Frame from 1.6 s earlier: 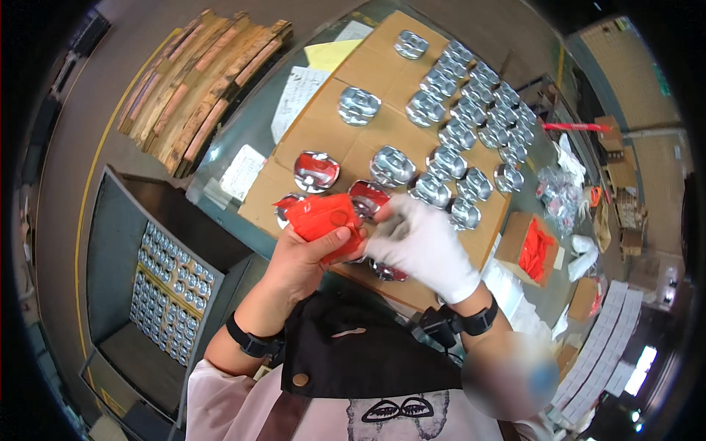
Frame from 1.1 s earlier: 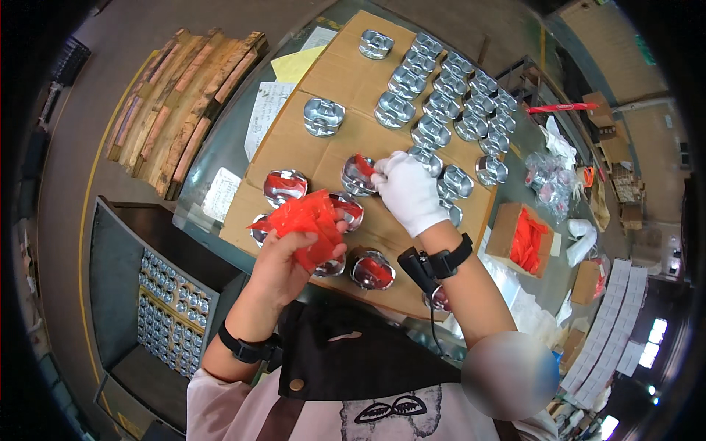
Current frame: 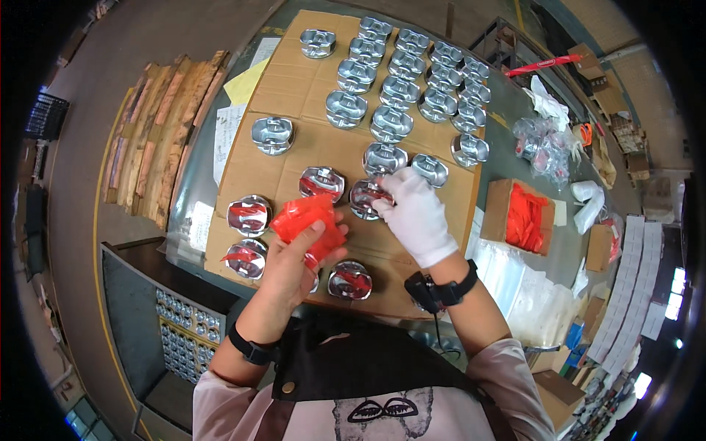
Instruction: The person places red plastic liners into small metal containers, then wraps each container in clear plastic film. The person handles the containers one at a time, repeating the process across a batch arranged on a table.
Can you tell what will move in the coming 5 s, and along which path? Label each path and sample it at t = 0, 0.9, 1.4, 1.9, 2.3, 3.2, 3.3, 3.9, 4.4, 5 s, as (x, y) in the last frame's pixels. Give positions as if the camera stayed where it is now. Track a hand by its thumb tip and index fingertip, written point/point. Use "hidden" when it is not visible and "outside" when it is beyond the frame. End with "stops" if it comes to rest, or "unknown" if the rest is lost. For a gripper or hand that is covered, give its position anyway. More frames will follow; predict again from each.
bunch of red plastic liners: (307, 225) (351, 211) (351, 190) (301, 183) (269, 165) (245, 136) (278, 127) (301, 155) (314, 153) (340, 144)
red plastic liner: hidden (396, 220) (429, 167) stops
red plastic liner: hidden hidden hidden hidden hidden (326, 103) (342, 104) stops
red plastic liner: hidden hidden hidden hidden hidden hidden hidden hidden (350, 172) (394, 120)
left hand: (325, 227)/(322, 205) (373, 219)/(369, 202) (368, 192)/(364, 176) (327, 178)/(318, 169) (277, 164)/(278, 148) (273, 134)/(268, 124) (287, 124)/(292, 114) (317, 153)/(311, 141) (339, 157)/(328, 149) (363, 150)/(363, 144)
right hand: (381, 202)/(387, 187) (406, 227)/(412, 209) (394, 209)/(404, 196) (392, 170)/(395, 162) (329, 168)/(333, 143) (341, 103)/(346, 98) (360, 107)/(364, 98) (359, 106)/(363, 104) (366, 163)/(367, 155) (383, 155)/(389, 135)

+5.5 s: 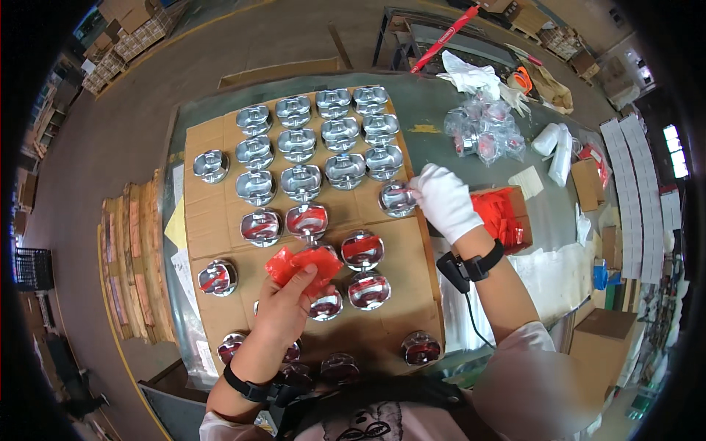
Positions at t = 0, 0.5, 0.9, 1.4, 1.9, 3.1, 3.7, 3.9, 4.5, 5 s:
bunch of red plastic liners: (302, 267) (317, 251) (321, 229) (269, 211) hidden hidden hidden hidden hidden hidden
clear plastic bag: hidden hidden hidden hidden hidden (512, 308) (519, 299) (527, 306) (332, 430) (173, 415)
red plastic liner: hidden (362, 246) (379, 160) (381, 158) stops
left hand: (308, 263)/(313, 252) (347, 249)/(344, 248) (318, 224)/(327, 217) (282, 205)/(295, 203) (292, 186)/(294, 177) (499, 292)/(490, 290) (477, 297)/(470, 283) (500, 299)/(496, 284) (305, 425)/(293, 414) outside/(177, 439)
right hand: (422, 190)/(422, 184) (370, 256)/(365, 236) (388, 157)/(387, 146) (349, 166)/(351, 159) (465, 191)/(463, 171) (501, 306)/(505, 300) (513, 292)/(509, 289) (519, 292)/(515, 289) outside/(383, 438) (269, 221)/(276, 216)

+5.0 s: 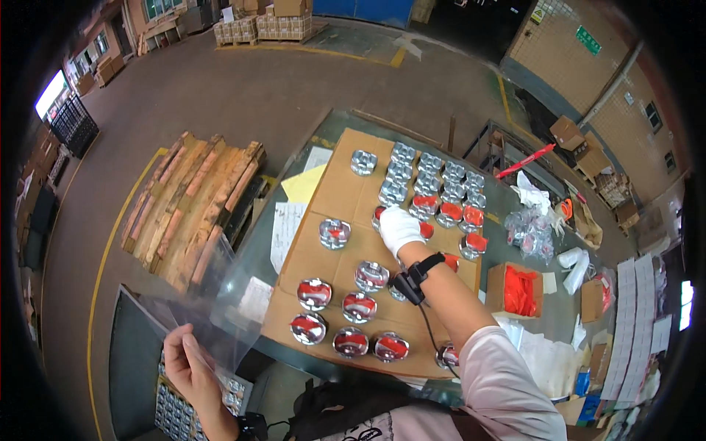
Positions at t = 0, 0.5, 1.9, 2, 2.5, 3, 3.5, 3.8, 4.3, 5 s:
silver metal piston: (383, 218) (521, 290) (536, 370) (534, 369) (538, 358) (534, 256) (540, 259) stops
clear plastic bag: (204, 309) (428, 292) (538, 368) (537, 367) (538, 356) (535, 256) (540, 259) stops
left hand: (189, 336)/(193, 329) (438, 343)/(444, 334) (525, 376)/(523, 373) (524, 377)/(523, 373) (529, 369)/(529, 361) (502, 358)/(487, 357) (501, 362)/(493, 360) (500, 360)/(496, 358) (464, 379)/(461, 372) (390, 340)/(396, 338)
right hand: (389, 219)/(392, 220) (511, 311)/(511, 286) (538, 376)/(538, 367) (535, 377)/(534, 368) (534, 359)/(533, 359) (528, 264)/(529, 259) (552, 284)/(552, 279) (521, 306)/(523, 291) (518, 307)/(522, 294) (379, 171)/(384, 166)

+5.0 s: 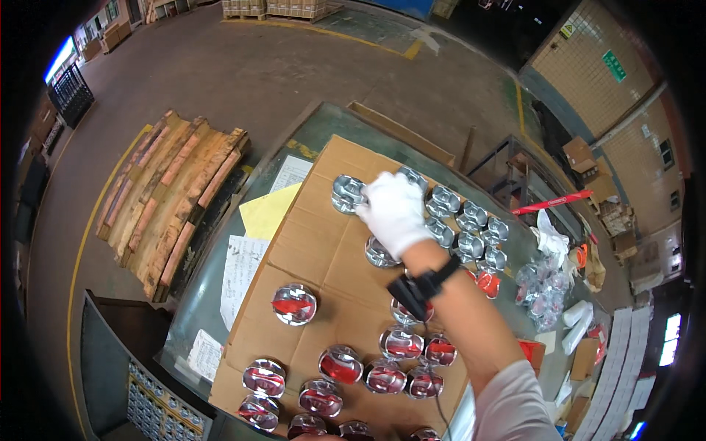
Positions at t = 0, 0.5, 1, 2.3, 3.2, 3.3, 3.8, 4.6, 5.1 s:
bunch of red plastic liners: hidden hidden hidden hidden hidden (510, 356) (530, 370) (438, 417) (365, 402)
silver metal piston: (350, 194) (369, 239) (491, 368) (469, 369) stops
left hand: outside outside outside outside (504, 425)/(495, 425) (503, 424)/(494, 424) (528, 389)/(518, 378) (454, 413)/(456, 398) (377, 399)/(381, 370)
right hand: (366, 210)/(374, 202) (383, 265)/(386, 261) (487, 371)/(496, 364) (463, 361)/(464, 355) (500, 381)/(514, 369) (507, 373)/(513, 365) (533, 379)/(536, 364) (486, 399)/(503, 364) (474, 362)/(478, 355)

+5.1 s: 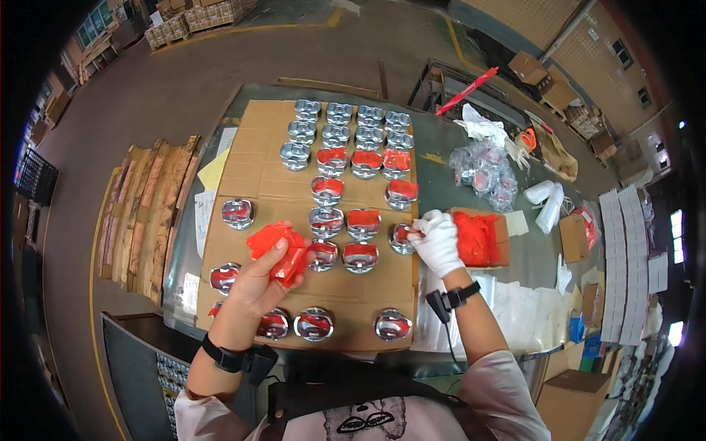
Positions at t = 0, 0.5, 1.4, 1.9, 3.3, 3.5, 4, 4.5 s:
bunch of red plastic liners: (280, 252) (289, 229) (255, 182) (246, 174) (287, 165) stops
red plastic liner: hidden (315, 232) (293, 152) stops
red plastic liner: hidden hidden (270, 170) (298, 123) stops
red plastic liner: hidden hidden hidden hidden (358, 124) (366, 132) (381, 125) (368, 135)
red plastic liner: hidden hidden hidden hidden (375, 116) (378, 127) (405, 119) (402, 132)
left hand: (282, 241)/(290, 225) (297, 231)/(297, 211) (267, 182)/(262, 172) (252, 166)/(248, 163) (304, 165)/(297, 155) (302, 166)/(297, 156) (296, 173)/(301, 160) (298, 171)/(302, 159)
right hand: (416, 236)/(417, 229) (311, 245)/(314, 206) (274, 176)/(273, 161) (310, 122)/(311, 118) (372, 118)/(375, 118) (379, 127)/(380, 124) (396, 123)/(396, 121) (409, 128)/(407, 125)

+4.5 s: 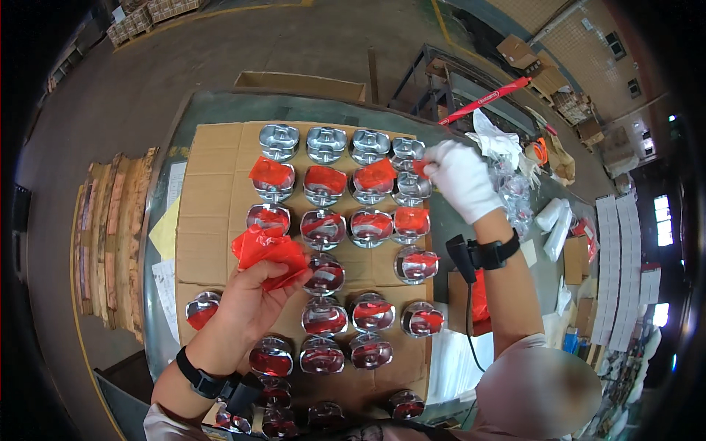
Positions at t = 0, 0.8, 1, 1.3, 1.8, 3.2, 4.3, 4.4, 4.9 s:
bunch of red plastic liners: (270, 255) (280, 247) (286, 252) (283, 255) (265, 249) (235, 247) (496, 333) (489, 297) hidden
red plastic liner: (419, 168) (416, 186) stops
red plastic liner: hidden (443, 131) (411, 146) hidden hidden hidden (410, 147) stops
left hand: (283, 265)/(284, 234) (291, 253)/(290, 225) (290, 250)/(295, 223) (305, 256)/(293, 230) (276, 244)/(277, 226) (240, 237)/(245, 228) (503, 339)/(499, 326) (498, 303)/(492, 288) (477, 352)/(467, 348)
right hand: (432, 167)/(429, 161) (451, 135)/(448, 132) (425, 135)/(423, 136) (374, 167)/(378, 151) (388, 136)/(390, 126) (301, 154)/(301, 146) (599, 351)/(597, 343) (572, 357)/(570, 350) (515, 372)/(512, 368)

